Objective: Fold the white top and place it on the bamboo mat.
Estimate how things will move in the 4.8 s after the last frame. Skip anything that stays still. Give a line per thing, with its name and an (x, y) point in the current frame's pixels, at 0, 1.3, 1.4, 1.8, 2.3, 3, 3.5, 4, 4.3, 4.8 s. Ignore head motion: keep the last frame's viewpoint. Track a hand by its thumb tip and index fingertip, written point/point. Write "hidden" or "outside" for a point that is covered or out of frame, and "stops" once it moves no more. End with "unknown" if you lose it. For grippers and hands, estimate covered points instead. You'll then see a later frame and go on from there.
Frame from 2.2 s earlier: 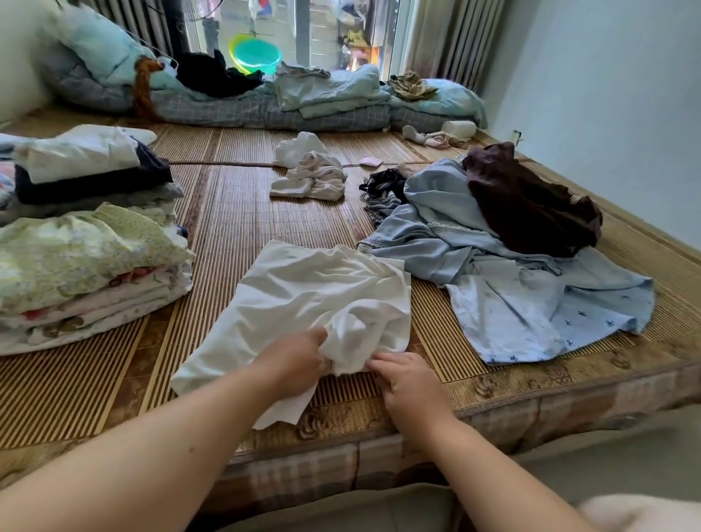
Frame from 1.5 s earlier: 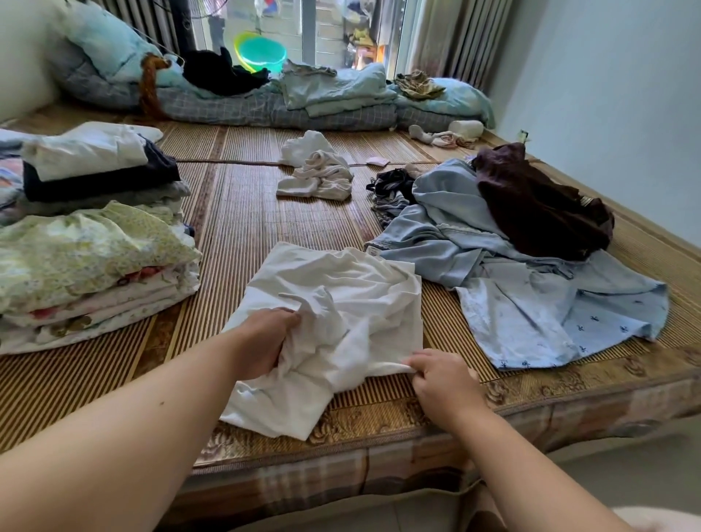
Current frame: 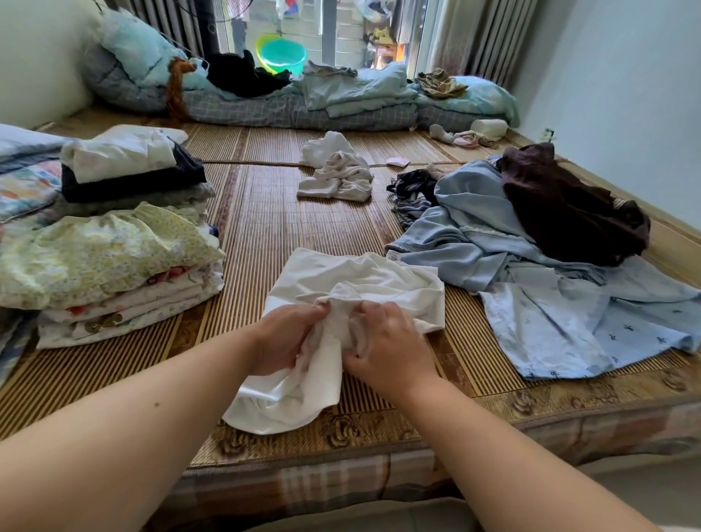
white T-shirt: (334, 318) (358, 346) (358, 341) (365, 356) (371, 356) (367, 360) (376, 353) (371, 362) (365, 368) (362, 363)
left hand: (329, 305)/(348, 313) (403, 372)/(387, 364) (408, 405)/(399, 368) (325, 410)/(353, 351) (281, 433)/(313, 384) (262, 407)/(287, 380) (273, 346)/(275, 362) (258, 350)/(259, 371) (253, 361)/(250, 380) (251, 392)/(250, 405)
right hand: (343, 340)/(354, 315) (434, 462)/(426, 414) (432, 407)/(437, 363) (428, 363)/(425, 333) (368, 482)/(383, 393) (417, 488)/(417, 423) (383, 500)/(398, 385) (474, 413)/(460, 420) (433, 447)/(448, 397) (446, 430)/(448, 423)

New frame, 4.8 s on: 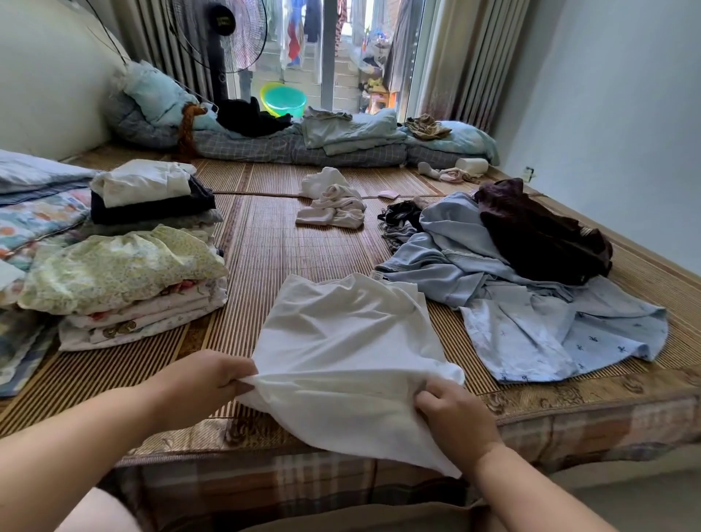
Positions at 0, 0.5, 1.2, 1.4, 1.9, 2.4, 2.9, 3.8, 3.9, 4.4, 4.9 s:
white T-shirt: (350, 362) (344, 363) (354, 360) (356, 322) (355, 315) (342, 309) (313, 264) (313, 226) (314, 226) (281, 206) (281, 206)
pinkish-white tank top: (333, 208) (333, 208) (333, 208) (333, 208) (333, 208) (333, 208) (333, 208) (333, 208) (335, 204) (352, 173) (356, 224)
left hand: (252, 385)/(251, 396) (245, 395)/(242, 405) (242, 380)/(234, 392) (260, 296)/(264, 303) (337, 338)/(343, 309) (318, 338)/(310, 301) (293, 294)/(304, 274) (339, 231)/(334, 218) (339, 231)/(334, 218) (356, 174)/(350, 160) (284, 128)/(306, 120)
right hand: (427, 427)/(428, 418) (429, 434)/(410, 400) (460, 366)/(446, 372) (447, 308)/(437, 305) (380, 318)/(383, 296) (366, 313)/(373, 287) (335, 286)/(341, 270) (353, 217)/(355, 219) (357, 212)/(356, 216) (354, 122)/(352, 126) (392, 119)/(418, 140)

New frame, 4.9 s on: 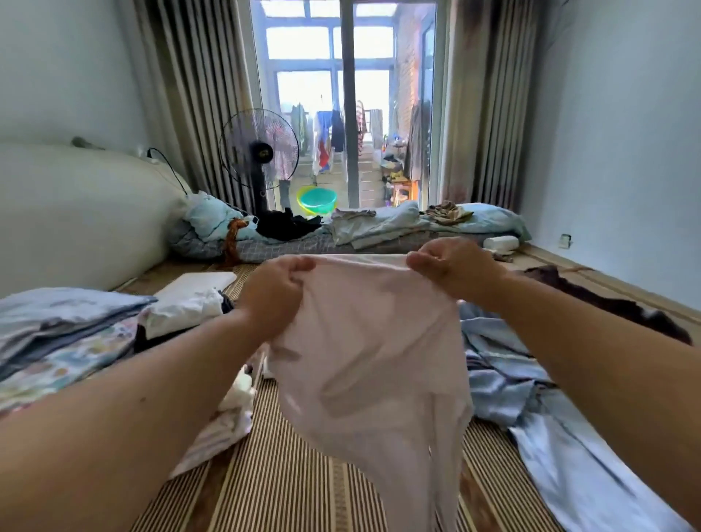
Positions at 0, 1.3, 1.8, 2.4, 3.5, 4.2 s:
pinkish-white tank top: (372, 362) (326, 451) (338, 499) (322, 490) (348, 328) (339, 296)
left hand: (296, 276)/(317, 263) (263, 333)/(268, 330) (386, 345)/(391, 341) (328, 253)/(344, 255) (215, 200)/(217, 214) (348, 102)/(356, 129)
right hand: (397, 258)/(426, 274) (432, 313)/(414, 309) (375, 317)/(365, 299) (422, 486)/(423, 495) (441, 146)/(458, 163) (335, 125)/(338, 148)

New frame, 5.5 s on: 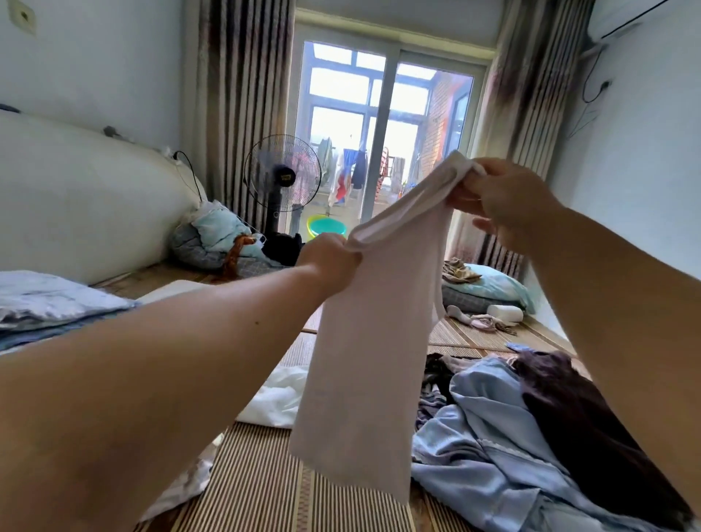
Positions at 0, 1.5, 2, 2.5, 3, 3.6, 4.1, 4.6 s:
pinkish-white tank top: (372, 346) outside outside outside outside outside outside (338, 432)
left hand: (359, 252)/(356, 266) outside outside outside (321, 520)/(307, 498) outside/(327, 490) outside/(329, 523) (300, 428)/(306, 381)
right hand: (456, 174)/(449, 171) outside outside outside (421, 531)/(431, 520) outside outside/(391, 513) (364, 415)/(357, 390)

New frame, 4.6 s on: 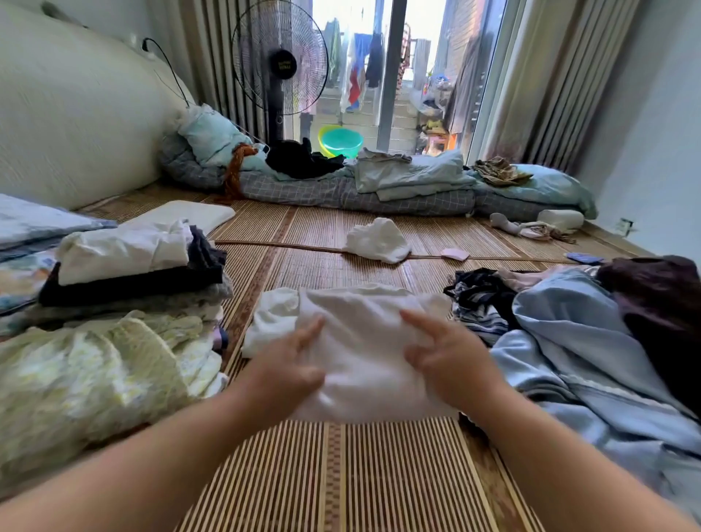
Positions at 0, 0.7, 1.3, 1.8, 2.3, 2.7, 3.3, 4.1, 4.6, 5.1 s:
white T-shirt: (279, 315) (279, 315) (279, 315) (279, 315) (337, 332) (340, 328) (401, 335) (350, 344) (353, 351) (353, 351)
pinkish-white tank top: (367, 354) (355, 327) (376, 443) (378, 465) (378, 465) (378, 465) (378, 465) (378, 465) (374, 486) (373, 437)
left hand: (318, 369)/(322, 307) (325, 329)/(324, 305) (327, 470)/(334, 393) (329, 363)/(321, 330) (288, 316)/(263, 295) (303, 305)/(297, 311) (408, 343)/(406, 306) (339, 376)/(353, 313) (337, 458)/(319, 475) (323, 433)/(327, 411)
right hand: (408, 349)/(395, 315) (388, 310)/(392, 302) (427, 409)/(421, 418) (366, 346)/(360, 318) (370, 317)/(379, 312) (341, 318)/(336, 311) (419, 314)/(399, 302) (367, 369)/(365, 320) (414, 442)/(452, 458) (419, 425)/(417, 418)

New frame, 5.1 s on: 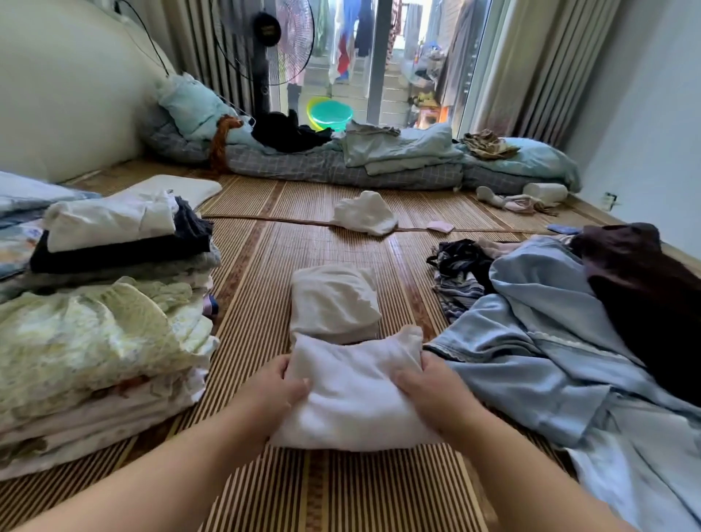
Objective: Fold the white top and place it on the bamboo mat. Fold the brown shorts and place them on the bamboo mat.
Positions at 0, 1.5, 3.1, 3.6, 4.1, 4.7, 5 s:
pinkish-white tank top: (356, 393) (339, 291) stops
brown shorts: (644, 302) (644, 302) (632, 293) (546, 329) (422, 431) (423, 456) (449, 470)
left hand: (307, 383)/(311, 366) (546, 435)/(531, 370) (634, 222)/(609, 230) (486, 322)/(492, 327) (289, 479)/(290, 477) (440, 428)/(412, 327) (453, 498)/(480, 419)
right hand: (394, 375)/(394, 370) (518, 422)/(523, 365) unknown

